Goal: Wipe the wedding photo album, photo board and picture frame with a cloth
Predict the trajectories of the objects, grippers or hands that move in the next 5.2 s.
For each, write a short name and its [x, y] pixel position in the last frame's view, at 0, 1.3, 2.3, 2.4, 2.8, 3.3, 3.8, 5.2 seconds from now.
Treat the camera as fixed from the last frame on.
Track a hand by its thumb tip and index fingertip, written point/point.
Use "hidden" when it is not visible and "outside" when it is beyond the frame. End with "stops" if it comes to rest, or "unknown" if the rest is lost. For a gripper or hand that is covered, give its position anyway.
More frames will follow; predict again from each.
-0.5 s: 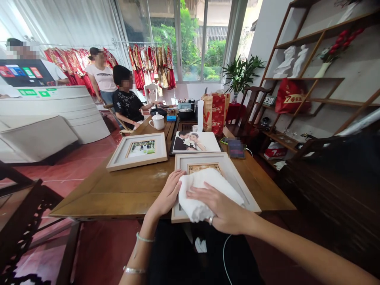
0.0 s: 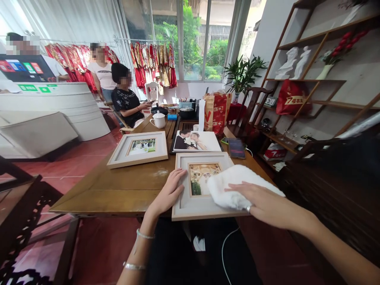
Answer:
white folded cloth: [242, 188] [238, 167] [250, 187] [243, 186] [210, 214] [235, 187] [222, 158] [202, 159]
right hand: [251, 206]/[224, 191] [241, 180]/[225, 163] [251, 207]/[226, 185] [239, 205]/[217, 183] [226, 242]/[186, 224] [241, 207]/[213, 190] [221, 170]/[204, 158] [204, 169]/[187, 165]

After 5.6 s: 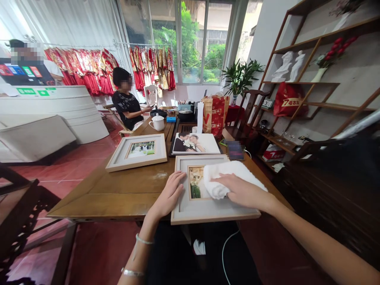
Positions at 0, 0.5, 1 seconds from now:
white folded cloth: [232, 180] [230, 219] [242, 172]
right hand: [231, 193]/[208, 183] [257, 243]/[208, 233] [240, 188]/[220, 171]

